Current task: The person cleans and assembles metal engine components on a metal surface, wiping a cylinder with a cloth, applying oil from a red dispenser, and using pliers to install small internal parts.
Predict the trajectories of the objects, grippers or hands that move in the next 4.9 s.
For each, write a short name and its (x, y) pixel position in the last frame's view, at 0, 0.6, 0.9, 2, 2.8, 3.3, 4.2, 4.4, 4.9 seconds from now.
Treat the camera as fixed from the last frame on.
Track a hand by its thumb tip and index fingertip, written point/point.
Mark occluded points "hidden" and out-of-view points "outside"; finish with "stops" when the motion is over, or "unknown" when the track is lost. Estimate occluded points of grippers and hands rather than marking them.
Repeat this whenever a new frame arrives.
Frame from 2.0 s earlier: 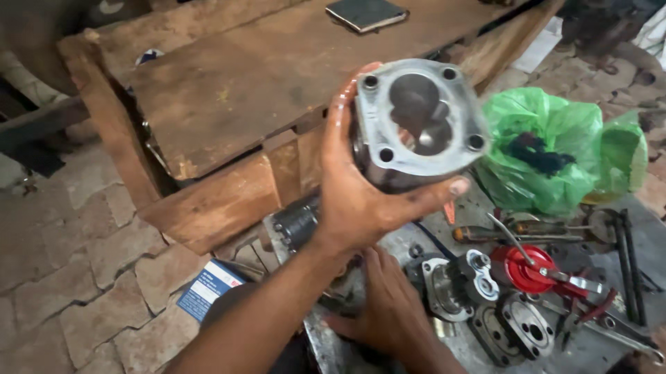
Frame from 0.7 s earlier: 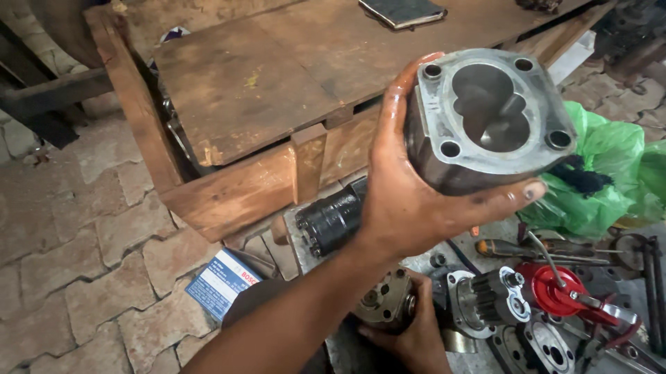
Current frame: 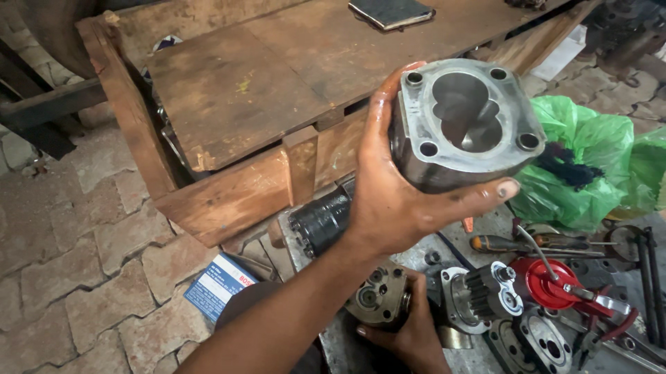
metal pump housing with figure-eight bore: (465, 123) (458, 128) (460, 133) (484, 173) (494, 197) (480, 190) stops
beige pump end cover with two round seats: (379, 296) (389, 296) (398, 295) (457, 317) (469, 313) stops
red oil can with long spout: (545, 280) (545, 280) (545, 280) (545, 280) (545, 280) (534, 280) (532, 237) (521, 232) (504, 234)
left hand: (504, 192)/(432, 81) (496, 188)/(438, 83) (498, 188)/(445, 97) (513, 222)/(474, 128) (523, 249)/(485, 153) (506, 236)/(470, 152) (513, 231)/(476, 153) (518, 235)/(478, 153) (515, 237)/(476, 154)
right hand: (359, 331)/(393, 273) (359, 336)/(388, 267) (356, 333)/(387, 271) (362, 324)/(380, 286) (373, 342)/(380, 292) (540, 309)/(527, 252) (526, 241)/(550, 230) (513, 239)/(536, 225) (498, 253)/(516, 212)

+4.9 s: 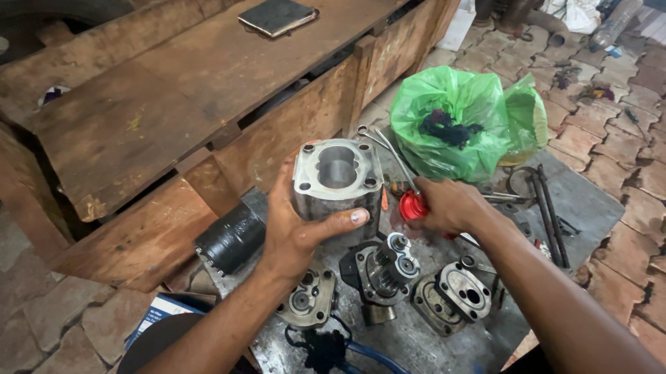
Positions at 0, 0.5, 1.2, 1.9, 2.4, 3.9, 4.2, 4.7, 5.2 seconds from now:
metal pump housing with figure-eight bore: (336, 181) (332, 177) (334, 178) (334, 182) (350, 192) (476, 218) (465, 216) (421, 231) (410, 231)
silver oval-faced plate with holes: (465, 291) (463, 284) (456, 284) (472, 270) (468, 289) (415, 250) (415, 250) (415, 250) hidden
left hand: (362, 217)/(329, 147) (359, 218)/(327, 151) (362, 219)/(327, 147) (361, 220)/(331, 152) (377, 233)/(342, 160) (396, 288)/(344, 169) (397, 293)/(362, 187) (388, 311)/(365, 215) (392, 304)/(374, 227)
right hand: (409, 229)/(421, 187) (471, 300)/(477, 274) (458, 311)/(469, 264) (490, 269)/(478, 246) (469, 266)/(473, 255) (537, 204)/(489, 185) (510, 207)/(482, 188) (417, 257)/(456, 181) (396, 262)/(435, 184)

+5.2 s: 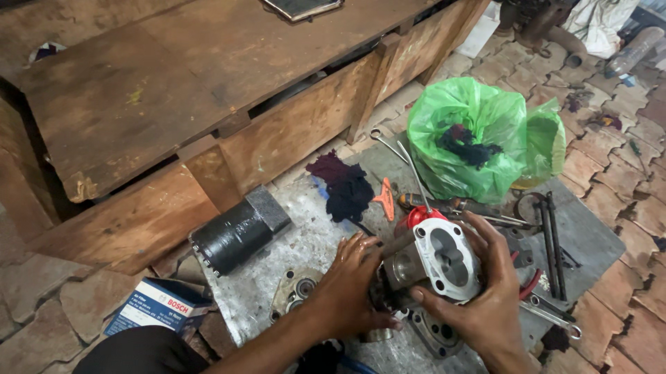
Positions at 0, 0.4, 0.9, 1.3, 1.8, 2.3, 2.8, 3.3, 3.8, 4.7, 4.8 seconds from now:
metal pump housing with figure-eight bore: (432, 262) (431, 264) (430, 265) (432, 266) (420, 275) (418, 279) (433, 265) (437, 270) (441, 284) (425, 252) (424, 242)
twin gear assembly on flange base: (383, 294) (381, 293) (380, 290) hidden hidden hidden hidden hidden (385, 310) (394, 299) (393, 293)
left hand: (396, 330)/(387, 245) (398, 322)/(396, 245) (396, 319)/(396, 260) (406, 324)/(391, 232) (401, 315)/(392, 243) (401, 314)/(388, 244) (394, 309)/(396, 241) (414, 304)/(401, 235) (414, 319)/(407, 236) (421, 289)/(393, 268) (419, 279)/(392, 262)
right hand: (413, 294)/(464, 214) (406, 296)/(459, 217) (404, 297)/(458, 219) (408, 302)/(459, 222) (426, 280)/(448, 237) (437, 281)/(445, 246) (404, 293)/(460, 218) (405, 296)/(465, 226) (411, 301)/(470, 244) (395, 254)/(461, 211) (398, 237)/(464, 203)

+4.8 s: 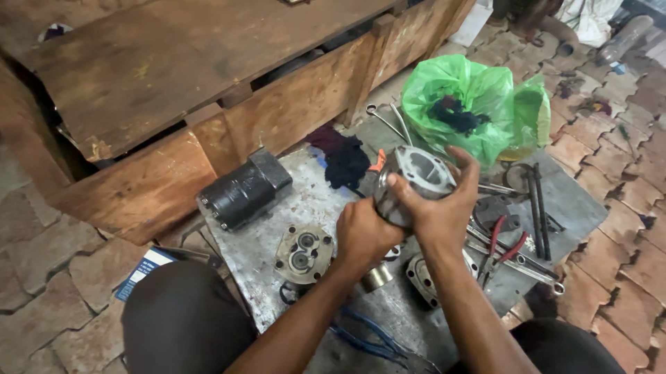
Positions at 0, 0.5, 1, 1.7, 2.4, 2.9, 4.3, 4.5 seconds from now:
metal pump housing with figure-eight bore: (414, 185) (413, 179) (411, 175) (411, 165) (410, 161) (408, 162) (413, 170) (411, 169)
twin gear assembly on flange base: (390, 249) (390, 243) (388, 239) (387, 227) (386, 225) (387, 226) (390, 233) (388, 232)
left hand: (412, 224)/(388, 215) (419, 220)/(383, 197) (415, 220)/(382, 198) (413, 203)/(387, 180) (416, 200)/(391, 178) (416, 202)/(394, 183) (411, 212)/(377, 160) (409, 214)/(391, 181)
right hand: (391, 180)/(448, 150) (393, 168)/(448, 144) (388, 165)/(444, 141) (400, 138)/(434, 128) (400, 134)/(436, 127) (398, 139)/(438, 129) (398, 156)/(435, 132) (396, 157)/(434, 134)

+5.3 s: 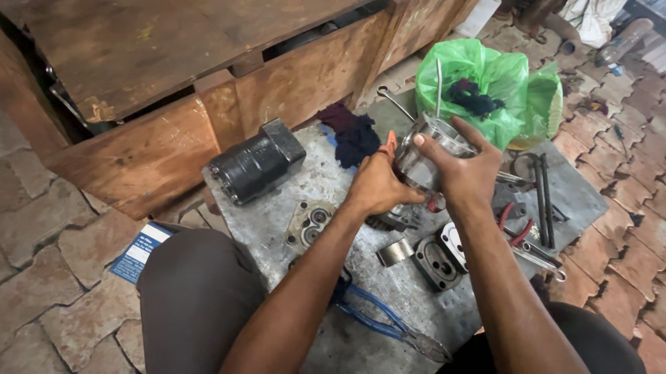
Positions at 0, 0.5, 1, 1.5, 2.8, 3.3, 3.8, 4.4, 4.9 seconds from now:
metal pump housing with figure-eight bore: (432, 154) (431, 153) (430, 175) (421, 176) (427, 173) (440, 161) (502, 178) (508, 211) (470, 265)
twin gear assembly on flange base: (395, 217) (398, 216) hidden hidden hidden hidden (404, 207) (421, 221) (406, 215)
silver figure-eight bushing block: hidden hidden hidden hidden hidden hidden (414, 198) (434, 219) (407, 187)
left hand: (427, 199)/(409, 150) (429, 198)/(407, 170) (420, 215)/(401, 193) (418, 212)/(410, 197) (420, 212)/(408, 199) (439, 219)/(431, 200) (433, 221)/(413, 184) (430, 251)/(442, 206) (413, 214)/(415, 185)
right hand: (419, 142)/(451, 119) (422, 141)/(445, 120) (397, 191)/(470, 148) (389, 187)/(455, 152) (407, 183)/(455, 143) (424, 176)/(466, 133) (505, 177)/(535, 154) (520, 208)/(537, 187) (458, 271)/(494, 244)

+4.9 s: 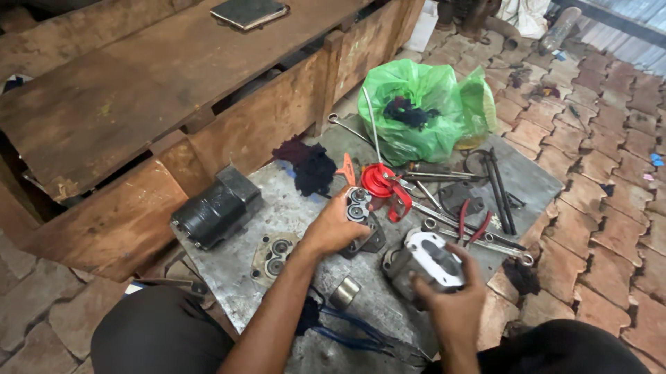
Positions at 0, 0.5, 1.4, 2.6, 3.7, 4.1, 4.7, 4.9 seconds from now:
metal pump housing with figure-eight bore: (425, 268) (404, 265) stops
twin gear assembly on flange base: (361, 231) (366, 227) (363, 226) (364, 224) (367, 218) stops
silver figure-eight bushing block: (358, 205) (363, 206) (366, 211) (363, 210) (418, 254) (419, 254) (427, 236) (426, 245)
right hand: (412, 276)/(441, 245) (385, 270)/(437, 214) (356, 241)/(360, 194) (356, 225)/(345, 187) (422, 279)/(401, 238) (417, 273)/(409, 245) (421, 260)/(397, 220) (423, 265)/(392, 230)

